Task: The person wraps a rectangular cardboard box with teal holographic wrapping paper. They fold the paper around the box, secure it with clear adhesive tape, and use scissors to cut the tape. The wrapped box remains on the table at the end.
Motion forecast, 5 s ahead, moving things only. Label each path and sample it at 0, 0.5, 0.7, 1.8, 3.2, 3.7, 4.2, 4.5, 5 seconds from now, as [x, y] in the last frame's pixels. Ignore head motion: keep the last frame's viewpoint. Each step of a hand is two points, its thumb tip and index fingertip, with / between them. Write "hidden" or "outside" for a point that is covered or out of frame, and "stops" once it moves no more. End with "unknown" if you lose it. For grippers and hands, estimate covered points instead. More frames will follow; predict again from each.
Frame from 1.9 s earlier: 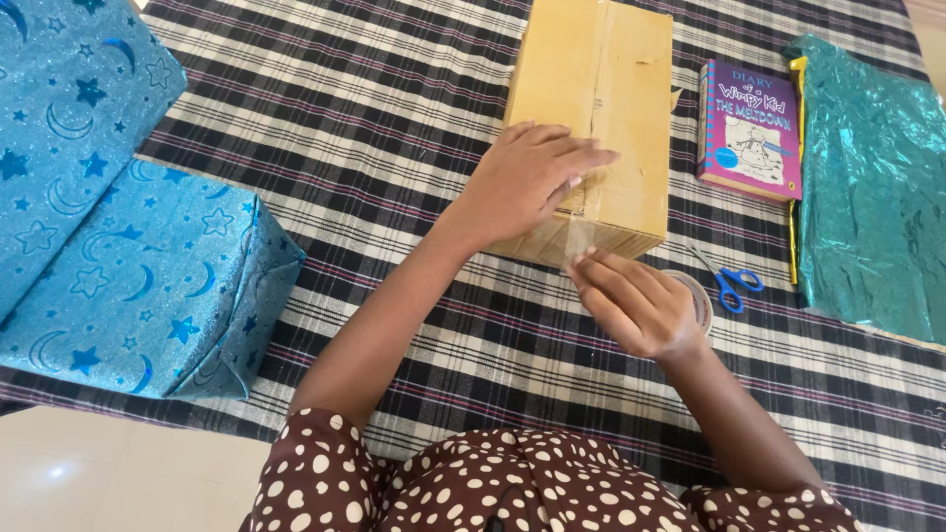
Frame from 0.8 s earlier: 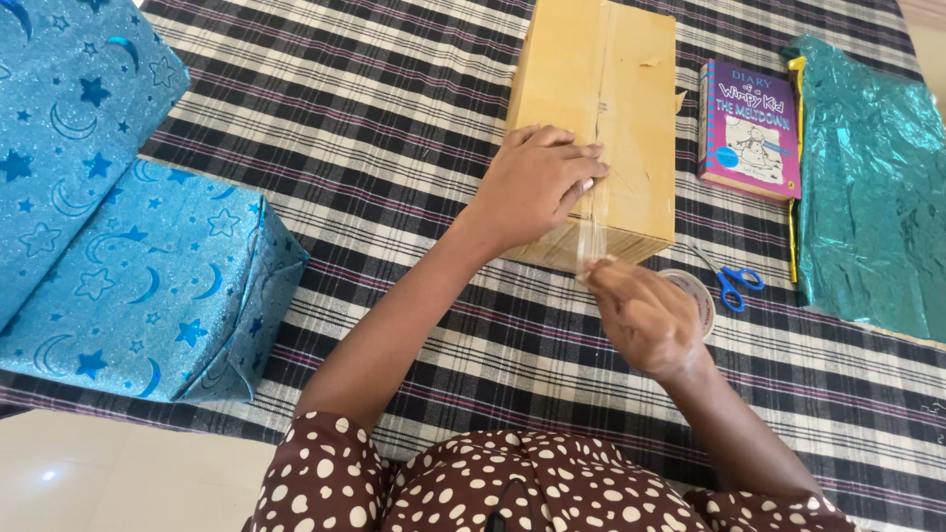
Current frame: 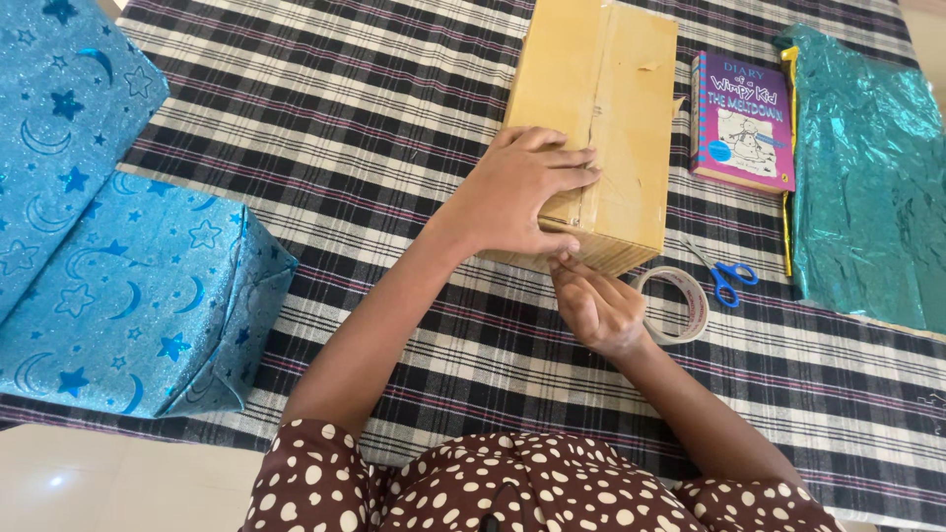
brown cardboard box: [588, 133] [588, 133] [588, 133] [588, 133] [588, 133] [588, 133] [569, 147] [565, 147] [539, 151]
left hand: [573, 251]/[595, 175] [563, 247]/[593, 175] [561, 246]/[594, 173] [557, 268]/[598, 176] [575, 263]/[596, 161] [571, 255]/[598, 170] [516, 219]/[546, 193] [476, 203]/[488, 197] [433, 223]/[460, 109]
right hand: [557, 260]/[571, 287] [559, 274]/[563, 277] [544, 290]/[548, 289] [529, 308]/[545, 313] [530, 314]/[542, 316] [527, 317]/[538, 317] [640, 254]/[656, 264] [682, 64]/[704, 65] [623, 39]/[629, 41]

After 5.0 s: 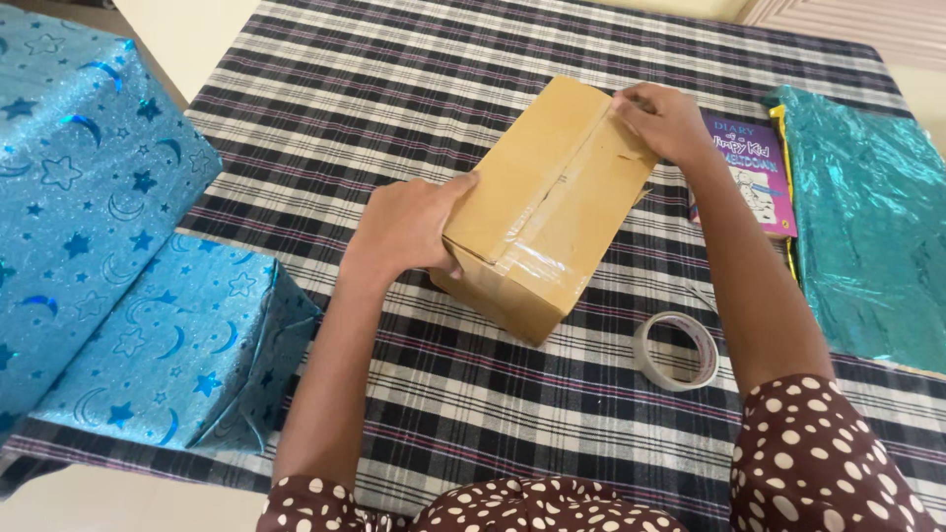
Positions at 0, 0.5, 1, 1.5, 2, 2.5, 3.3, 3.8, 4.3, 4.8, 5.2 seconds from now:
brown cardboard box: [544, 207] [524, 242] [523, 251] [534, 255] [580, 275] [602, 270] [579, 175] [575, 143] [599, 137] [623, 118] [623, 118]
teal holographic wrapping paper with silver back: [869, 229] [869, 229] [869, 229] [869, 229] [869, 229] [869, 229] [869, 229] [869, 229] [869, 229] [934, 235] outside
roll of clear tape: [676, 350] [676, 350] [676, 350] [676, 350] [676, 350] [676, 350] [676, 350] [676, 350] [766, 359] stops
blue-handled scissors: [705, 301] [705, 301] [705, 301] [705, 301] [705, 301] [705, 301] [705, 301] [705, 301] [766, 303] [744, 310] [744, 310]
left hand: [448, 277]/[470, 177] [368, 159]/[379, 118] [436, 216]/[391, 230] [440, 219]/[395, 249] [476, 238]/[428, 258] [551, 337]/[541, 224] [533, 215]/[559, 185] [548, 179]/[555, 139] [556, 150]/[553, 153] [549, 157]/[552, 145] [547, 174]/[554, 149]
right hand: [615, 107]/[621, 106] [698, 199]/[675, 223] [692, 271]/[671, 229] [697, 262]/[676, 248] [762, 264]/[736, 281] [784, 291]/[767, 286] [677, 242]/[717, 199] [697, 321]/[688, 259] [740, 412]/[730, 307] [820, 301]/[843, 300] [853, 296]/[862, 297]

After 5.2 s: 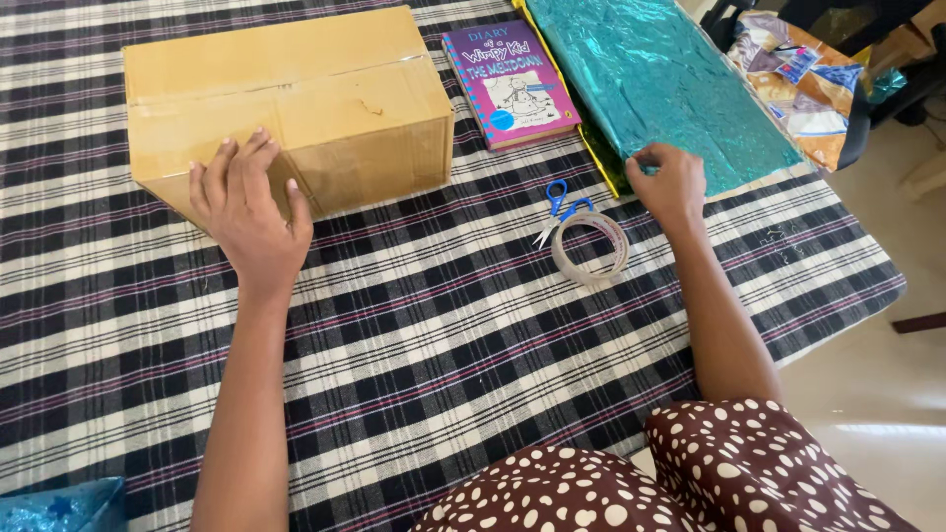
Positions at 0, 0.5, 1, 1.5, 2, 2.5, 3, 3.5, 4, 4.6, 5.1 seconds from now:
teal holographic wrapping paper with silver back: [658, 89] [646, 133] [582, 238] [553, 243] [543, 239] [555, 246] [554, 256] [552, 236] [445, 218] [418, 257] [409, 293]
left hand: [289, 183]/[276, 153] [329, 179]/[319, 151] [477, 259]/[453, 191] [377, 193]/[371, 191] [386, 205]/[340, 158] [428, 196]/[411, 162] [641, 194]/[596, 137] [422, 155]/[388, 100] [55, 264]/outside [135, 346]/[133, 340] [101, 318]/[53, 260]
right hand: [630, 161]/[637, 158] [597, 194]/[597, 192] [512, 379]/[499, 358] [607, 193]/[647, 163] [631, 182]/[681, 154] [680, 170]/[682, 148] [656, 188]/[661, 156] [694, 169]/[707, 146] [676, 135]/[685, 120] [660, 176]/[656, 156] [540, 274]/[518, 243]

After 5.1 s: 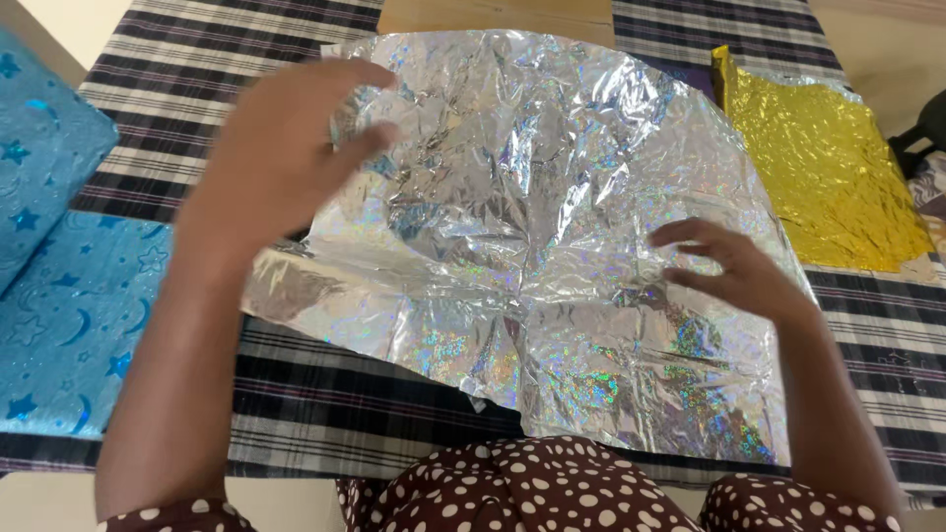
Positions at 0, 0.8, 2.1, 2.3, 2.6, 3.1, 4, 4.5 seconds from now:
brown cardboard box: [497, 15] [497, 15] [518, 13] [516, 18] outside outside [598, 152] [566, 209]
teal holographic wrapping paper with silver back: [540, 251] [531, 236] [541, 272] stops
left hand: [392, 136]/[382, 84] [323, 410]/[354, 267] [362, 32]/[345, 25] [413, 55]/[390, 40] [423, 42]/outside [439, 7]/outside [437, 65]/[463, 57] [466, 86]/[485, 85]
right hand: [670, 277]/[658, 245] [570, 337]/[538, 237] [579, 93]/[615, 44] [573, 100]/[613, 52] [586, 90]/[629, 64] [663, 29]/outside [549, 264]/[606, 176] [519, 363]/[501, 336]

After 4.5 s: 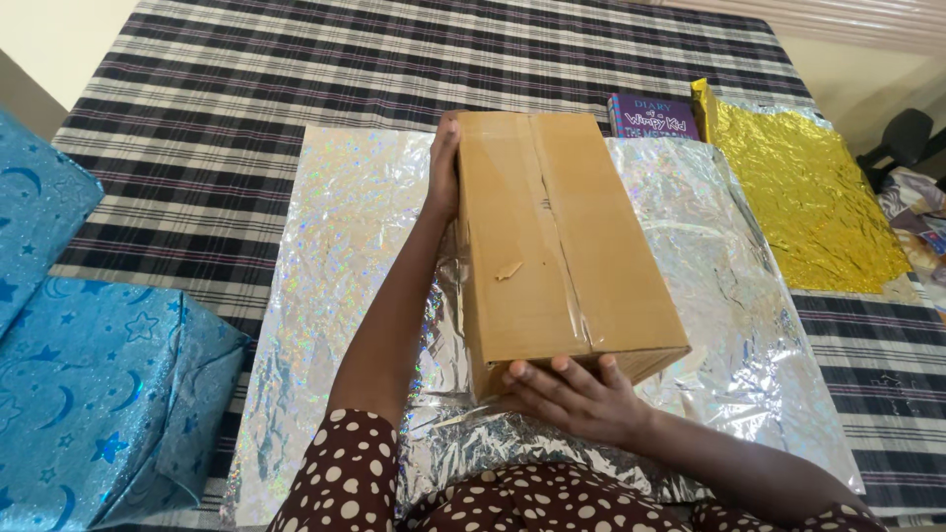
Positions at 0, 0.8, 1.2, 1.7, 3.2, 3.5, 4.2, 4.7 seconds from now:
brown cardboard box: [562, 248] [538, 252] [541, 248] [530, 245] [506, 305] stops
teal holographic wrapping paper with silver back: [532, 322] [532, 322] [532, 322] [532, 322] [532, 322] [542, 310] [543, 360] [541, 321]
left hand: [455, 127]/[474, 123] [454, 224]/[450, 155] [468, 232]/[428, 171] [450, 226]/[444, 194] [387, 244]/[339, 217] [348, 280]/[287, 265] [383, 241]/[367, 180] [460, 376]/[492, 310]
right hand: [523, 404]/[504, 380] [634, 383]/[676, 308] [659, 365]/[633, 267] [691, 311]/[630, 250] [627, 291]/[613, 228] [624, 289]/[611, 223] [476, 188]/[457, 115] [405, 120]/[361, 37]

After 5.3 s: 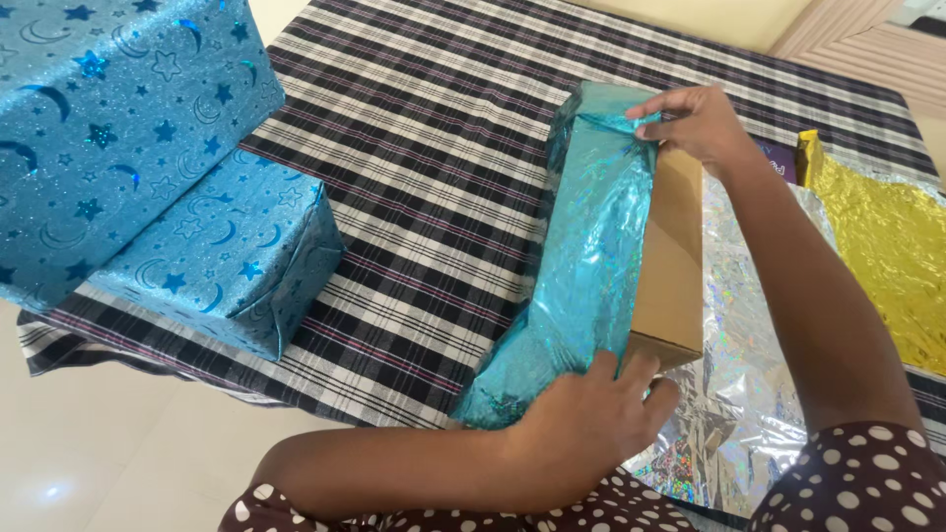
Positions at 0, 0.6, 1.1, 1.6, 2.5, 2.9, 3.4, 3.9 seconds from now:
brown cardboard box: [643, 251] [643, 251] [643, 251] [643, 251] [643, 251] [690, 228] [669, 223] [651, 198]
teal holographic wrapping paper with silver back: [636, 303] [649, 314] [649, 311] [653, 312] [647, 311] [650, 320] [642, 302] [628, 266]
left hand: [627, 415]/[649, 386] [618, 485]/[662, 454] [605, 356]/[654, 264] [648, 365]/[656, 273] [602, 318]/[659, 213] [607, 331]/[655, 217] [604, 326]/[646, 206] [589, 287]/[627, 172]
right hand: [643, 135]/[634, 115] [640, 140]/[644, 126] [648, 139]/[649, 127] [645, 148]/[650, 127] [746, 202]/[740, 187] [649, 422]/[696, 340] [622, 379]/[633, 343] [616, 341]/[632, 291]

